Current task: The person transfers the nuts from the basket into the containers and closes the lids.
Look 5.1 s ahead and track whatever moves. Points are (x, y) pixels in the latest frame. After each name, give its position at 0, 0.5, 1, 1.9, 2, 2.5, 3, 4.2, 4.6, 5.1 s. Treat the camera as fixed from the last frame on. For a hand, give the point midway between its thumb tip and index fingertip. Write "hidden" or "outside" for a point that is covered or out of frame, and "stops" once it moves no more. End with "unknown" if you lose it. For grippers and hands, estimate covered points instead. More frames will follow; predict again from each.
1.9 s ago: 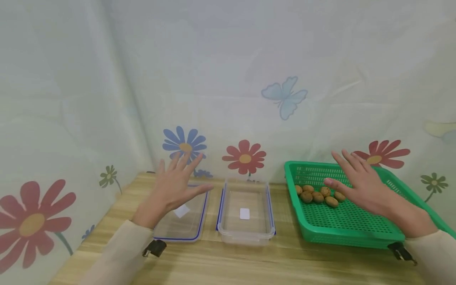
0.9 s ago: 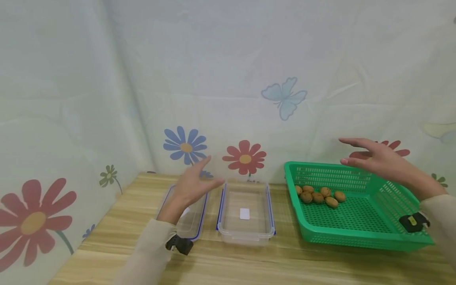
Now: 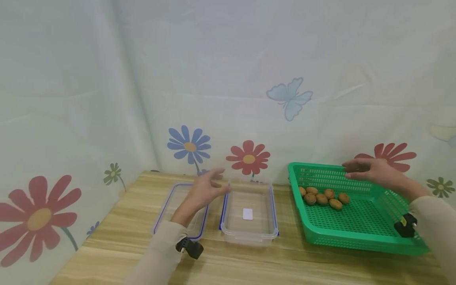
brown walnut: (344, 198) (344, 198) (344, 198) (343, 198) (343, 198) (343, 193) (343, 173) (309, 165) (292, 169) (272, 178)
left hand: (223, 178) (225, 183) (225, 186) stops
right hand: (336, 171) (336, 179) (337, 186) (336, 195) (336, 195) (336, 190) (335, 173) (305, 165) (288, 170) (268, 177)

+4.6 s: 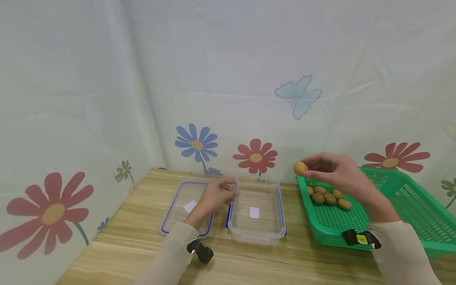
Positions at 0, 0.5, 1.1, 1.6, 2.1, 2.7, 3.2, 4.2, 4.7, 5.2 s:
brown walnut: (301, 169) (280, 177) (254, 196) (243, 213) (239, 222) (240, 226) stops
right hand: (296, 169) (276, 177) (250, 195) (238, 212) (236, 219) (236, 224) (236, 225) (240, 212) (253, 197) (280, 180)

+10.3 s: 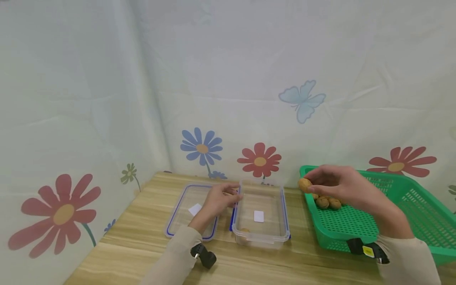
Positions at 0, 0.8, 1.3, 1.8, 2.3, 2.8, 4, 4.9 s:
brown walnut: (305, 185) (271, 206) (259, 224) (256, 229) (257, 232) stops
right hand: (300, 184) (266, 205) (254, 221) (252, 227) (252, 230) (252, 231) (266, 205) (310, 173)

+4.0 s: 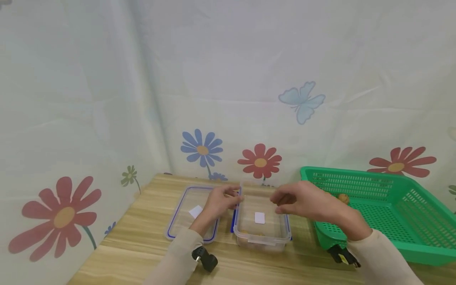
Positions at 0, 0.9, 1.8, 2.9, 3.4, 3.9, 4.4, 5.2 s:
brown walnut: (343, 199) (343, 199) (343, 199) (344, 201) (345, 202) (346, 200) (345, 191) (328, 179)
right hand: (267, 207) (311, 173) (328, 184) (336, 196) (338, 198) (338, 196) (335, 187) (320, 178)

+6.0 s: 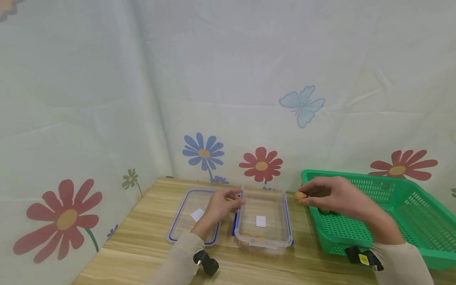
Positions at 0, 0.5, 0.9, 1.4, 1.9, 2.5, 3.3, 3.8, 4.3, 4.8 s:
brown walnut: (301, 197) (285, 212) (278, 225) (274, 232) (272, 235) (271, 239) stops
right hand: (294, 196) (277, 211) (270, 222) (266, 230) (266, 235) (266, 232) (291, 192) (310, 177) (320, 181) (325, 193)

